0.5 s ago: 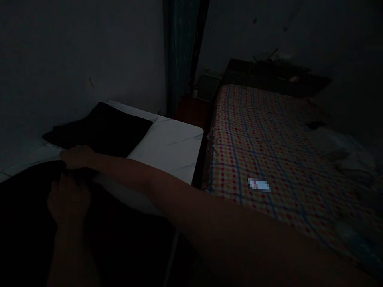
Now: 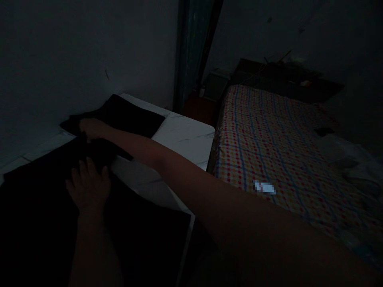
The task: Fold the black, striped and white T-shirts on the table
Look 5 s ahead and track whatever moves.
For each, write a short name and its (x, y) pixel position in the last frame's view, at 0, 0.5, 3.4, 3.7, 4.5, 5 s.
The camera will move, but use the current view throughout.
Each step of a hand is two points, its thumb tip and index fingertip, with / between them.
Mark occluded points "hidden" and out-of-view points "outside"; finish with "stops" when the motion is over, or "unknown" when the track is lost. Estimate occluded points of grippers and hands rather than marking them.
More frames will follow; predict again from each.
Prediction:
left hand: (104, 168)/(88, 159) (107, 169)/(97, 160) outside outside outside outside

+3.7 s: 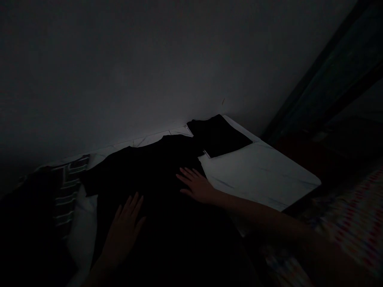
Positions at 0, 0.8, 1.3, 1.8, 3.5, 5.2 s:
black T-shirt: (159, 207) (159, 207) (159, 207) (159, 232) (170, 190) (174, 224)
left hand: (144, 216)/(145, 198) (108, 266)/(116, 242) outside/(132, 271) outside (108, 165)/(101, 161) (158, 259)/(162, 238)
right hand: (179, 193)/(176, 176) (207, 206)/(196, 189) (234, 249)/(221, 226) (244, 252)/(247, 262) (170, 134)/(170, 135) unknown

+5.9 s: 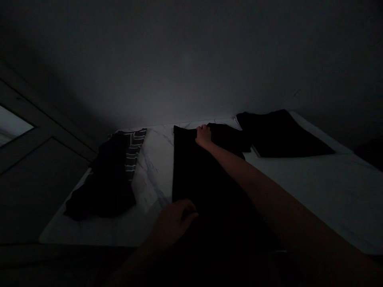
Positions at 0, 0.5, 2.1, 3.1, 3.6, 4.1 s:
black T-shirt: (212, 191) (209, 164) (224, 188) (212, 184) (201, 188) (201, 195)
left hand: (193, 212)/(195, 210) (176, 127)/(177, 123) (241, 135)/(238, 130) (245, 127)/(242, 127) unknown
right hand: (196, 138)/(193, 131) (170, 200)/(165, 182) (257, 217)/(257, 217) unknown

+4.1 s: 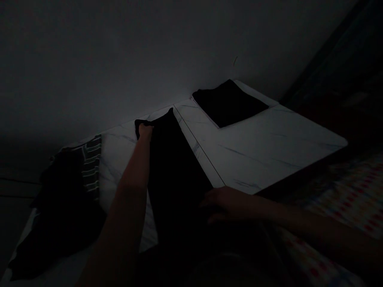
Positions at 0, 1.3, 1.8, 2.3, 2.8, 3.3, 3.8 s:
black T-shirt: (177, 183) (168, 158) (167, 165) (171, 178) (171, 178) (172, 176) (171, 189)
right hand: (207, 215)/(198, 207) (166, 113)/(165, 113) (160, 128)/(159, 119) (177, 169)/(170, 153) (208, 223)/(192, 195) (217, 206)/(206, 209) (218, 178)/(211, 176)

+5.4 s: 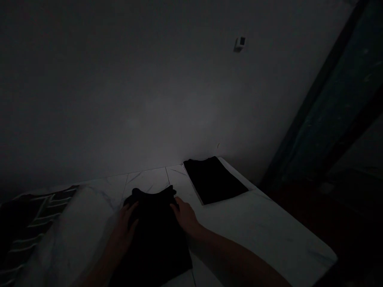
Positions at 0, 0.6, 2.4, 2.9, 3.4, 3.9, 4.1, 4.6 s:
black T-shirt: (154, 235) (212, 178) (214, 182) stops
dark navy-black T-shirt: (15, 227) (15, 227) (15, 227) outside outside outside outside outside
left hand: (135, 218)/(137, 204) (200, 177)/(192, 168) unknown

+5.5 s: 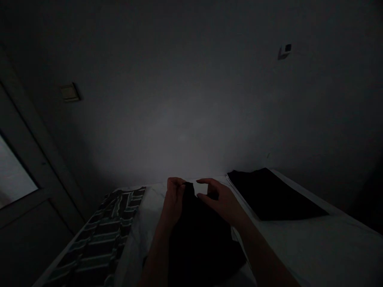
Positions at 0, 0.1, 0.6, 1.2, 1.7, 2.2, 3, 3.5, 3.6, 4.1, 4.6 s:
dark navy-black T-shirt: (197, 243) (200, 240) (200, 231) (199, 232) (199, 233) (204, 235) (202, 234) (203, 244) (204, 247) (199, 234) (201, 234)
left hand: (182, 183)/(181, 184) (187, 187)/(187, 188) (195, 195)/(193, 186) (189, 191)/(191, 191) (187, 196)/(186, 192) (209, 203)/(198, 193) (185, 192)/(187, 185) (217, 227)/(216, 200) (216, 221)/(219, 200) (192, 200)/(198, 194) (200, 192)/(198, 192)
right hand: (199, 194)/(196, 183) (199, 198)/(193, 186) (209, 191)/(201, 188) (205, 194)/(200, 189) (207, 187)/(206, 186) (209, 187)/(206, 186) (201, 192)/(201, 192) (210, 181)/(212, 184) (210, 181)/(212, 184) (204, 194)/(206, 192) (208, 192)/(209, 190)

